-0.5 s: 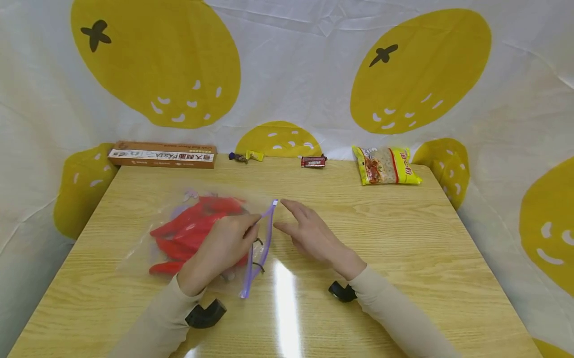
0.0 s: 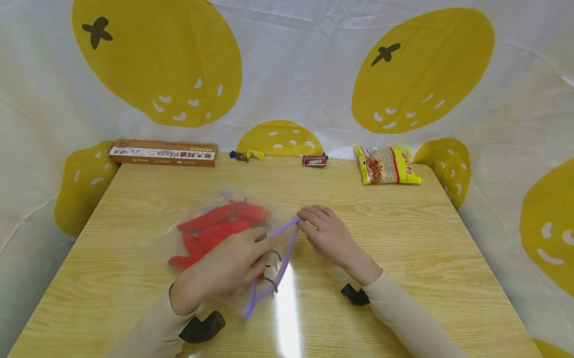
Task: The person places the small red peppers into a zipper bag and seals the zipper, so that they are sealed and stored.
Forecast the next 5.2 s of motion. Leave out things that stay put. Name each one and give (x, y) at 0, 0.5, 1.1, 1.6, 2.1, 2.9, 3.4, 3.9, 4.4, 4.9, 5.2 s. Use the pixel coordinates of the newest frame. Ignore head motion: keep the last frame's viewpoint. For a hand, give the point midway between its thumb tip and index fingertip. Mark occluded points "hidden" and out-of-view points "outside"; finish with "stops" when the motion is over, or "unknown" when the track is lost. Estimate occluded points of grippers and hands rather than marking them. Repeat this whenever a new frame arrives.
clear printed zipper bag with purple seal: (224, 249) (282, 230) (289, 217) (285, 239) (283, 237) (286, 237) (284, 239) (286, 241) stops
left hand: (275, 251) (255, 274) (226, 209) (218, 186) (222, 185) (247, 174) (353, 193) (359, 199) (351, 198) (345, 193) (350, 200)
right hand: (301, 227) (345, 219) (367, 200) (358, 193) (358, 188) (364, 192) (363, 195) (365, 196) (362, 196) (364, 193) (357, 196)

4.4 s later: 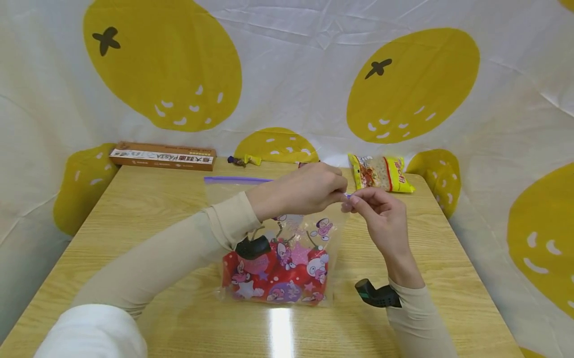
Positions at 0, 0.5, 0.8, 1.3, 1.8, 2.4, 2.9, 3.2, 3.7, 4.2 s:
left hand: (342, 200) (336, 196) (341, 203) (330, 199) (307, 195) (280, 191) (257, 191) (245, 191) (224, 189) (225, 186)
right hand: (353, 199) (355, 196) (348, 199) (352, 199) (354, 198) (358, 198) (358, 196) (358, 196) (356, 195) (344, 187)

